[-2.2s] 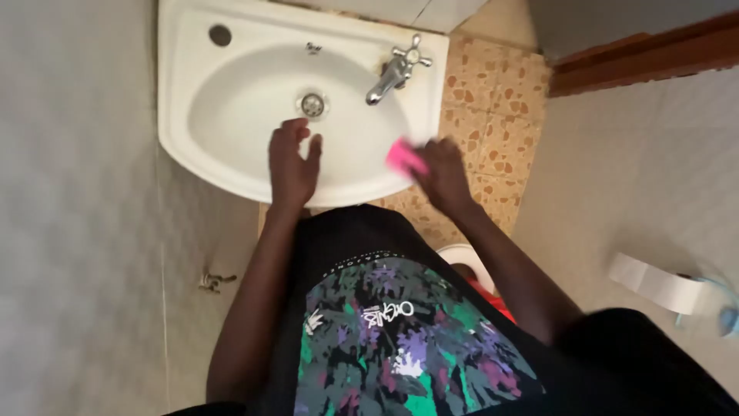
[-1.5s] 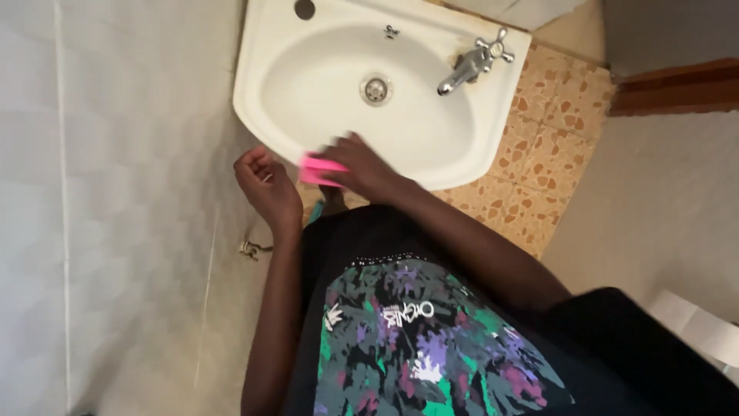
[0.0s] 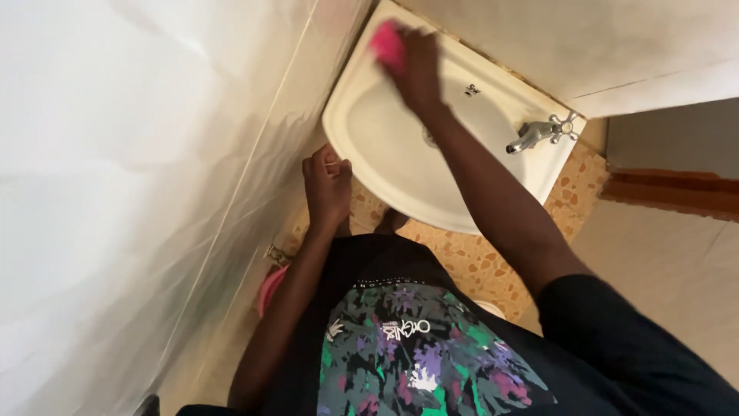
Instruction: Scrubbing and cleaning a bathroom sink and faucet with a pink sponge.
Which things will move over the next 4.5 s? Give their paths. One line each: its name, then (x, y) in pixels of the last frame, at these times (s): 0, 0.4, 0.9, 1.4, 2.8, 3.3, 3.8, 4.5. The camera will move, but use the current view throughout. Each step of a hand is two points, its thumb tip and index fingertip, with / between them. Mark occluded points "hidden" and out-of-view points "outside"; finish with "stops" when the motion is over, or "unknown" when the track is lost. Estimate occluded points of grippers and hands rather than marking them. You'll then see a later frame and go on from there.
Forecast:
pink sponge: (388, 45) (397, 68) (394, 58) (381, 36) (409, 50) (414, 78) (395, 38) (377, 34)
right hand: (378, 61)/(393, 30) (388, 73)/(409, 55) (383, 74)/(403, 49) (372, 52)/(390, 16) (403, 69)/(417, 37) (367, 95)/(374, 69) (354, 87)/(358, 63) (376, 38)/outside

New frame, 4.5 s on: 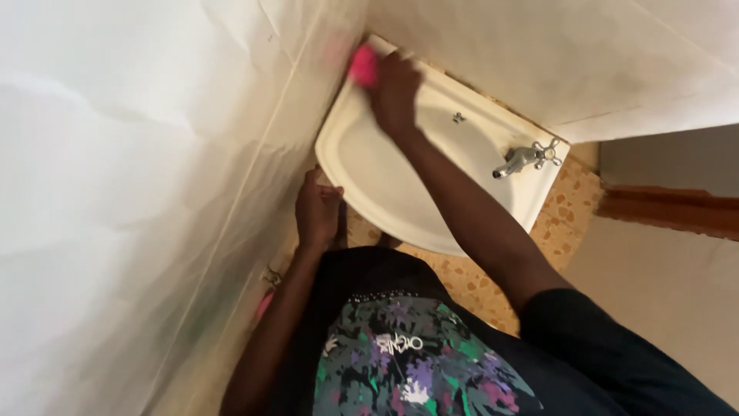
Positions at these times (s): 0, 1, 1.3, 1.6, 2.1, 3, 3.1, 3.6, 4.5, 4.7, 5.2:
pink sponge: (364, 66) (370, 87) (332, 158) (327, 150) (353, 189) (325, 173) (338, 174) (362, 193) (340, 161) (362, 92) (338, 131)
left hand: (340, 189)/(322, 167) (337, 189)/(318, 165) (339, 187)/(321, 169) (337, 185)/(319, 165) (310, 178)/(317, 171) (325, 191)/(315, 173) stops
right hand: (363, 70)/(380, 34) (364, 102)/(370, 86) (334, 164)/(322, 138) (336, 166)/(318, 138) (350, 198)/(335, 169) (332, 176)/(319, 157) (335, 185)/(321, 162) (356, 202)/(352, 172) (340, 176)/(340, 143) (347, 106)/(353, 81) (341, 141)/(338, 114)

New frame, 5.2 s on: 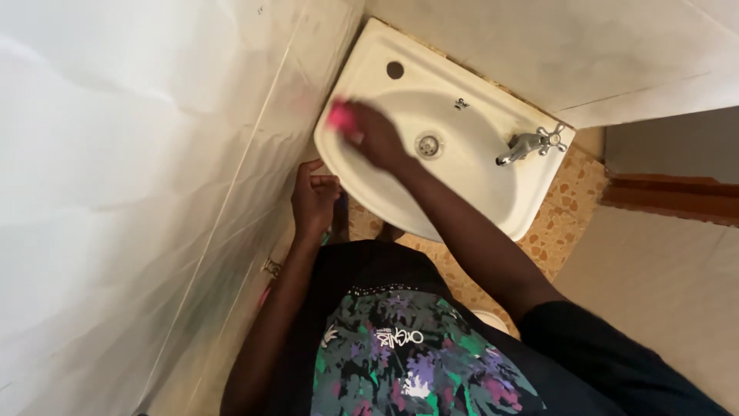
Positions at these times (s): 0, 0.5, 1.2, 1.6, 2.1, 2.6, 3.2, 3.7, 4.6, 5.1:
pink sponge: (342, 118) (372, 58) (452, 69) (380, 35) (345, 97) (410, 73) (371, 90) (382, 175) (389, 182) (427, 148)
right hand: (345, 128)/(342, 100) (383, 66)/(386, 36) (440, 75)/(456, 59) (378, 39)/(388, 21) (342, 111)/(340, 91) (403, 81)/(417, 62) (359, 94)/(373, 66) (372, 185)/(378, 178) (384, 191)/(394, 186) (432, 160)/(440, 153)

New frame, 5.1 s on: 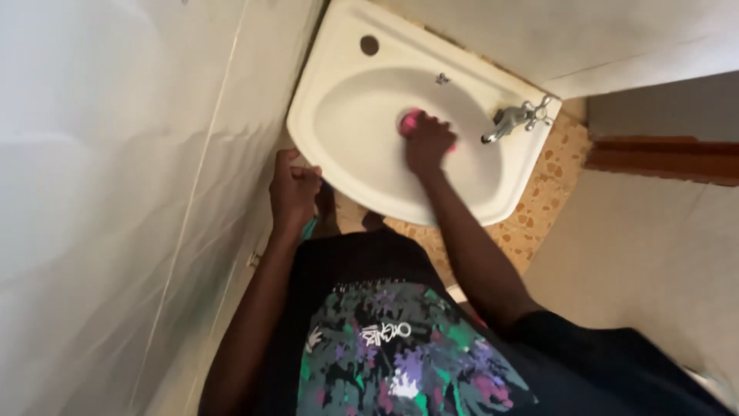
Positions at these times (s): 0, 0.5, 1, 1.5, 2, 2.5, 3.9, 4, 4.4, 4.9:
pink sponge: (415, 124) (363, 126) (378, 149) (433, 162) (419, 132) (333, 127) (424, 144) (414, 109) (402, 127) (440, 117)
right hand: (420, 135)/(428, 128) (360, 137)/(366, 134) (384, 147)/(395, 141) (429, 167)/(434, 163) (417, 132)/(415, 124) (326, 142)/(334, 136) (415, 156)/(424, 150) (404, 125)/(415, 118) (393, 137)/(400, 130) (417, 125)/(424, 115)

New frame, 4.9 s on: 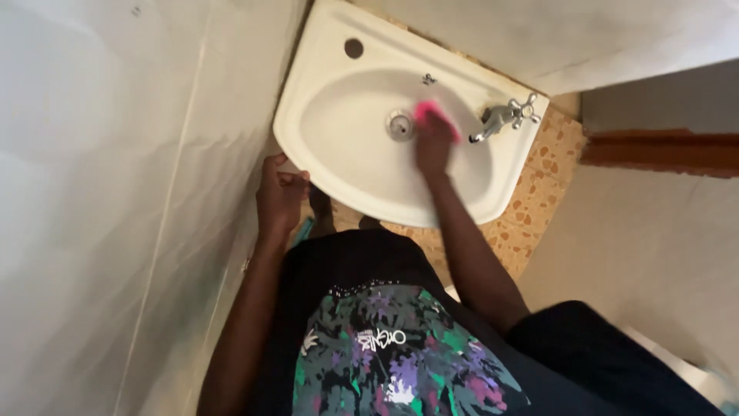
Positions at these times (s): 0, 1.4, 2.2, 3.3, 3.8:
pink sponge: (432, 117) (444, 94) (436, 86) (464, 92) (448, 50)
right hand: (409, 125)/(416, 116) (428, 104)/(436, 94) (418, 97)/(428, 85) (452, 87)/(445, 83) (460, 53)/(446, 51)

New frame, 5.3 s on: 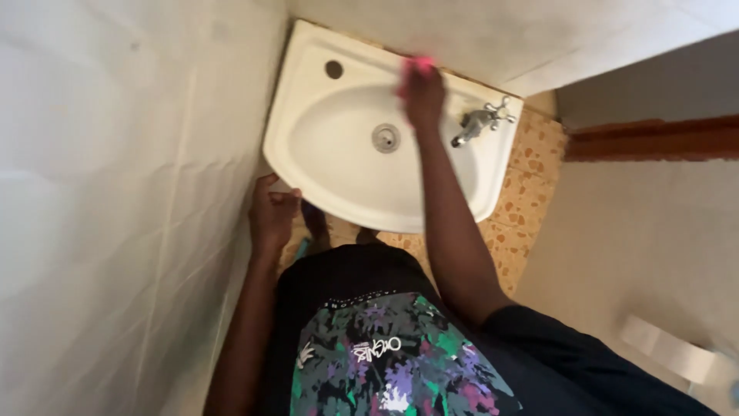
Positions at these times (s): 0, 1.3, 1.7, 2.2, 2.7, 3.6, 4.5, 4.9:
pink sponge: (420, 68) (301, 75) (326, 54) (323, 48) (291, 97) (332, 55) (300, 114) (297, 76)
right hand: (403, 68)/(406, 64) (299, 93)/(311, 70) (317, 61)/(324, 31) (308, 61)/(312, 61) (287, 90)/(290, 77) (321, 73)/(326, 42) (296, 129)/(294, 98) (293, 90)/(295, 66)

